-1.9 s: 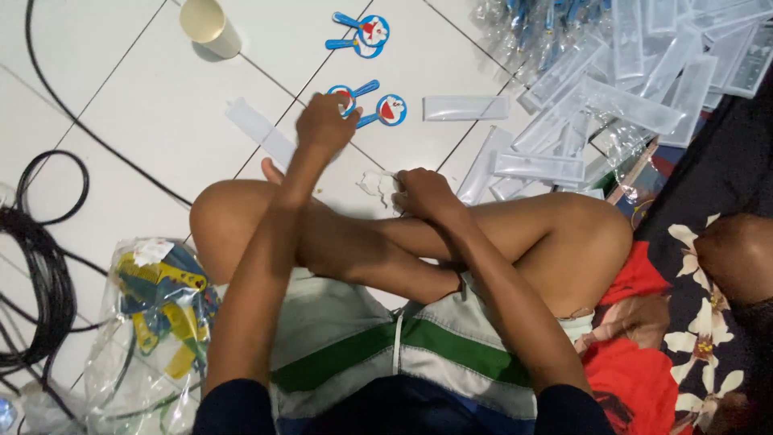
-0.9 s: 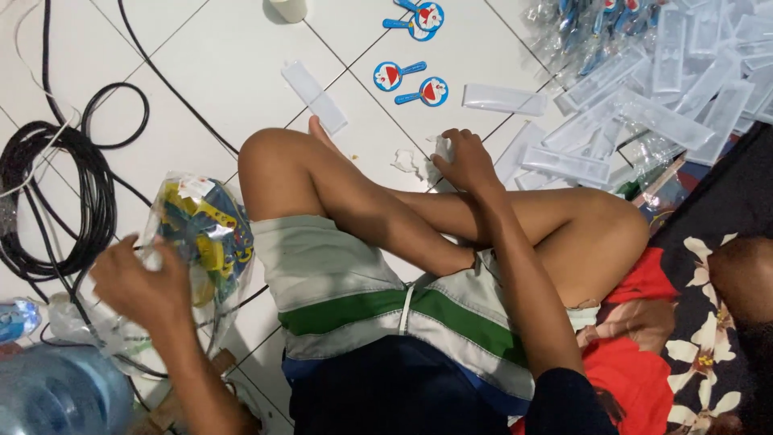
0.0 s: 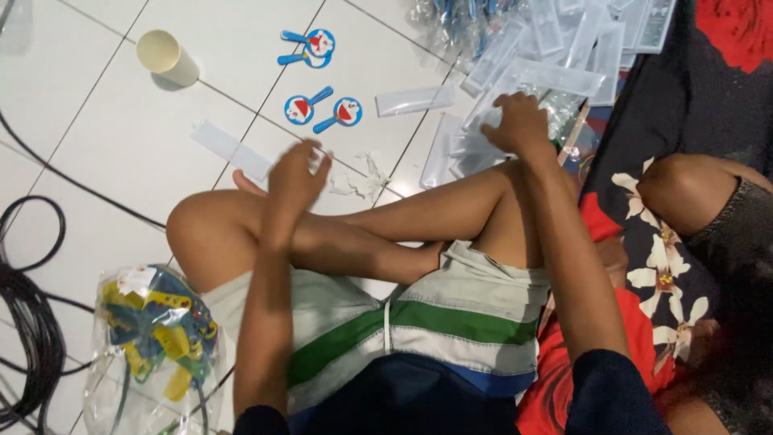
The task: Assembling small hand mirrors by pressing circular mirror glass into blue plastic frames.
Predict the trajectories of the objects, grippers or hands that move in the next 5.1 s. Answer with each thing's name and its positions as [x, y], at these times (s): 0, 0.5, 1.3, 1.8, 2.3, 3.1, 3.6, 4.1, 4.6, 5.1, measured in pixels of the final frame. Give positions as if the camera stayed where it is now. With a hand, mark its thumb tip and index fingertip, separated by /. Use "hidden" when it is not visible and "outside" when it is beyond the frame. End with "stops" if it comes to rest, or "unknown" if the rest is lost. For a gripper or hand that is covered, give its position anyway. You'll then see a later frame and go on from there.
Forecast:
clear plastic sleeve: [560, 114] [541, 103] [333, 125] [314, 148] [355, 139] [363, 127] [321, 133] [334, 123] [336, 119] [377, 122]
left hand: [329, 156]/[320, 148] [343, 187]/[327, 184] [356, 154]/[353, 133] [267, 123]/[291, 129] [281, 128]/[287, 125] [287, 129]/[296, 126] [305, 130]/[309, 132] [294, 148]/[300, 148] [301, 149]/[297, 144] [335, 139]/[335, 132]
right hand: [487, 128]/[498, 108] [539, 114]/[568, 93] [358, 161]/[374, 128] [388, 163]/[383, 161] [425, 122]/[424, 120] [435, 114]/[433, 110] [417, 125]/[417, 124] [406, 131]/[406, 130] [404, 138]/[402, 137] [395, 128]/[395, 127]

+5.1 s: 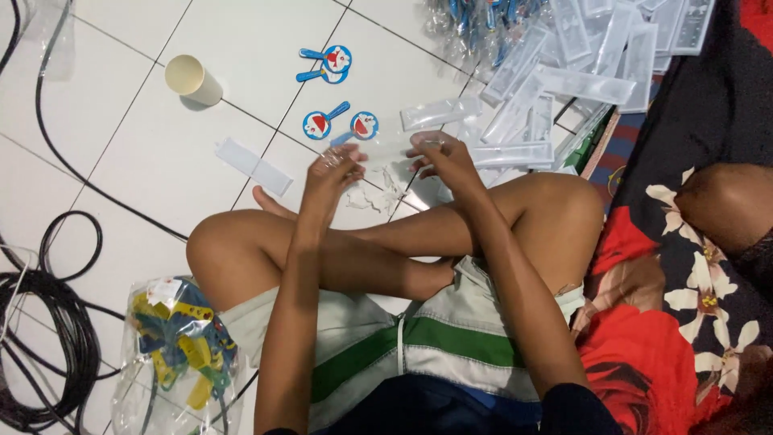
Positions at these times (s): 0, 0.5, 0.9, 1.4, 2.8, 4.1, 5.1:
clear plastic sleeve: [396, 138] [472, 112] [652, 55] [699, 22] [767, 29] hidden hidden
long translucent plastic case: [586, 85] [586, 85] [586, 85] [586, 85] [700, 64] [619, 78] [619, 78]
left hand: [354, 154]/[354, 147] [399, 177]/[393, 163] [404, 175]/[402, 172] [401, 174]/[401, 174] [411, 180]/[407, 174] [413, 178]/[406, 170] [363, 150]/[372, 163]
right hand: [414, 142]/[415, 139] [465, 134]/[455, 132] [648, 53]/[647, 52] [664, 39]/[695, 29] [612, 52]/[649, 24] [746, 53]/[749, 41] [386, 160]/[387, 162]

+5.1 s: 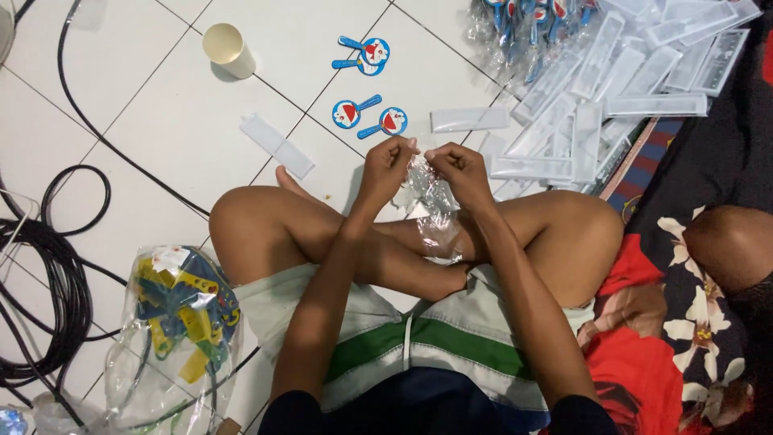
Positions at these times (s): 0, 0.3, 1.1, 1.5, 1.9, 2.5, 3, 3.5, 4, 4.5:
blue Doraemon hand mirror: [391, 122] [391, 122] [391, 122] [391, 122] [391, 122] [391, 122] [391, 122] [379, 127] [432, 146] [413, 161]
clear plastic sleeve: [435, 208] [429, 192] [452, 163] [473, 138] [470, 129] [412, 126] [300, 80] [339, 88] [394, 116] [405, 126]
left hand: [412, 141]/[418, 156] [406, 140]/[412, 147] [433, 176]/[431, 178] [420, 154]/[417, 165] [405, 150]/[410, 136] [357, 129]/[340, 109] [318, 105]/[325, 110] [345, 114]/[344, 124] [387, 125]/[395, 125] [395, 127]/[396, 128]
right hand: [430, 155]/[430, 157] [429, 154]/[429, 145] [477, 125]/[475, 126] [530, 107]/[521, 101] [534, 107]/[531, 108] [494, 114]/[492, 114] [408, 119]/[405, 113] [390, 137]/[386, 126] [480, 106]/[474, 105] [406, 178]/[428, 180]

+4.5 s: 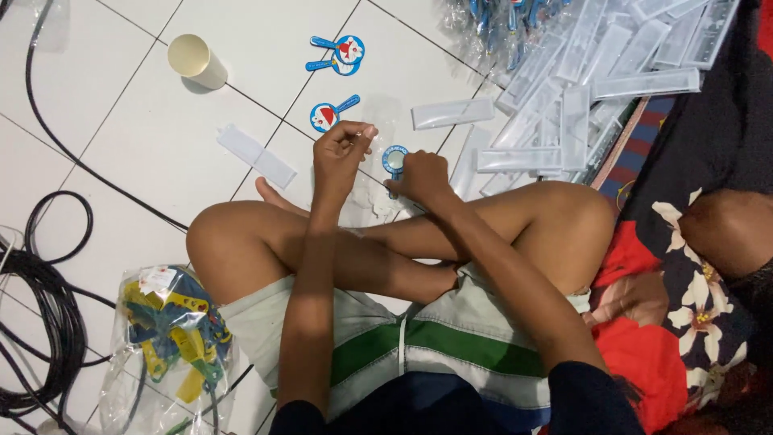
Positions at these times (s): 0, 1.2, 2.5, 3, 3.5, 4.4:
blue Doraemon hand mirror: [396, 161] [440, 75] [413, 141] [412, 154] [426, 123] [351, 143]
clear plastic sleeve: [380, 127] [409, 144] [385, 188] [379, 197] [368, 185] [384, 178]
crumpled white tissue: [384, 205] [384, 205] hidden hidden hidden [416, 159]
left hand: [371, 129]/[372, 130] [380, 137]/[382, 136] [390, 152]/[403, 155] [387, 150]/[391, 152] [359, 146]/[359, 134] [319, 120]/[357, 106]
right hand: [390, 178]/[413, 179] [469, 101]/[470, 82] [439, 118]/[430, 122] [436, 127]/[431, 135] [451, 109]/[443, 111] [418, 158]/[413, 155]

